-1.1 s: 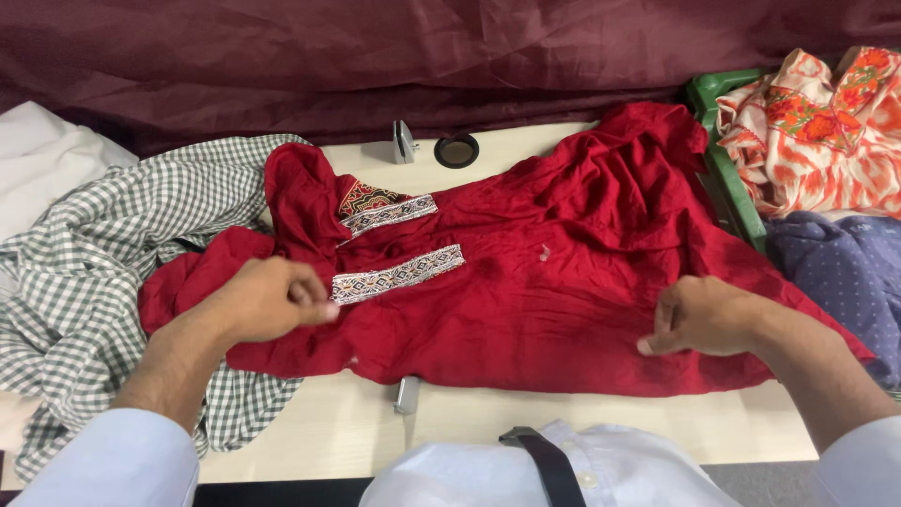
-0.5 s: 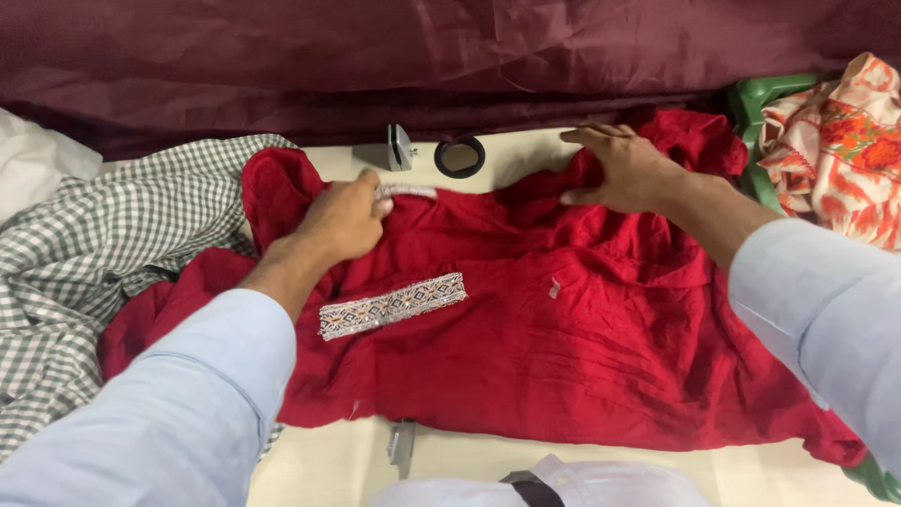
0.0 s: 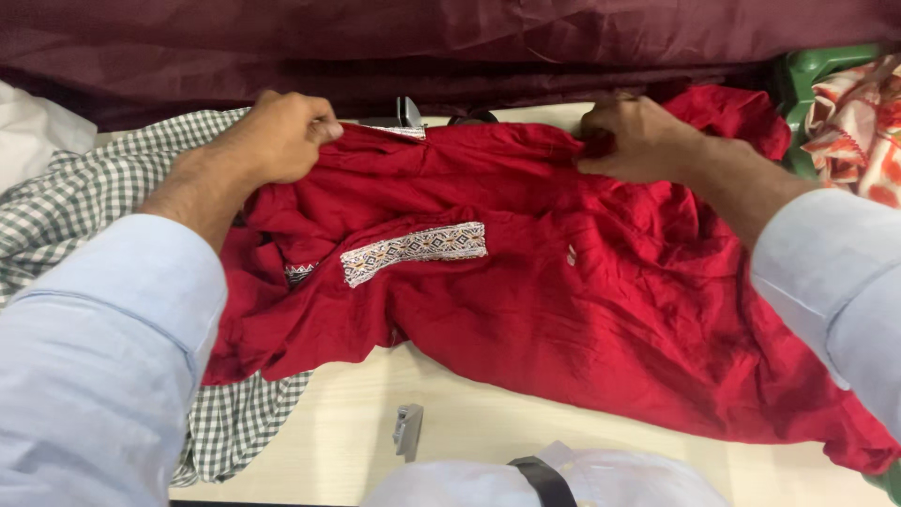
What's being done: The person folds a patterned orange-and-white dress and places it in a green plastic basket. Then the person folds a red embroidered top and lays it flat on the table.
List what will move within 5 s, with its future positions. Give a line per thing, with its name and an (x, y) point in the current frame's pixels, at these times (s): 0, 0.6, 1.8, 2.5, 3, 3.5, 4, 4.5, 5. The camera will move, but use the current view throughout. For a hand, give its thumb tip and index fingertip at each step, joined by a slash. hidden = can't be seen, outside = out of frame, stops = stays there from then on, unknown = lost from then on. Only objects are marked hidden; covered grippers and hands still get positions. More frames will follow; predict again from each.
red embroidered top: (528, 268) (536, 233) (542, 274) (530, 265) (520, 295) (539, 302) (512, 285) (496, 304) (537, 302)
left hand: (337, 121)/(329, 131) (247, 139)/(253, 125) (254, 297)/(240, 276) (265, 298)/(217, 229) (197, 278)/(207, 272) (265, 212)/(256, 164) (262, 181)/(247, 178) (185, 185)/(185, 181) (360, 284)/(338, 294)
right hand: (582, 169)/(584, 133) (774, 155)/(793, 109) outside (659, 374)/(682, 304) (649, 397)/(634, 344) (655, 331)/(678, 322) (534, 223)/(580, 218) outside/(552, 19) (728, 280)/(737, 281)

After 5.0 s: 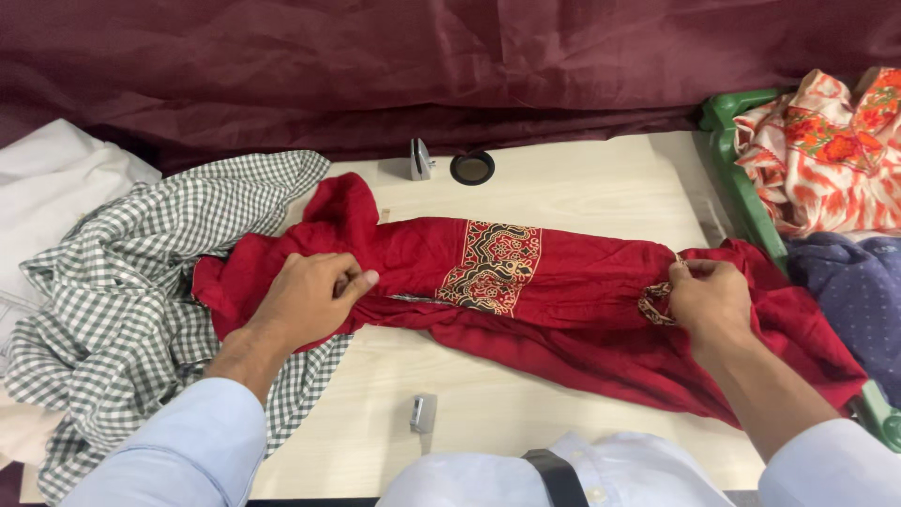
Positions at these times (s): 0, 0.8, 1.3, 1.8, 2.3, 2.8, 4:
left hand: (368, 274)/(348, 285) (315, 210)/(300, 197) (373, 262)/(391, 240) (343, 265)/(316, 252) (328, 201)/(318, 202) (294, 267)/(278, 243) (262, 315)/(200, 288)
right hand: (678, 267)/(687, 270) (593, 310)/(607, 285) (561, 346)/(565, 303) (560, 342)/(565, 301) (562, 345)/(567, 304) (563, 344)/(570, 305) (561, 329)/(569, 289)

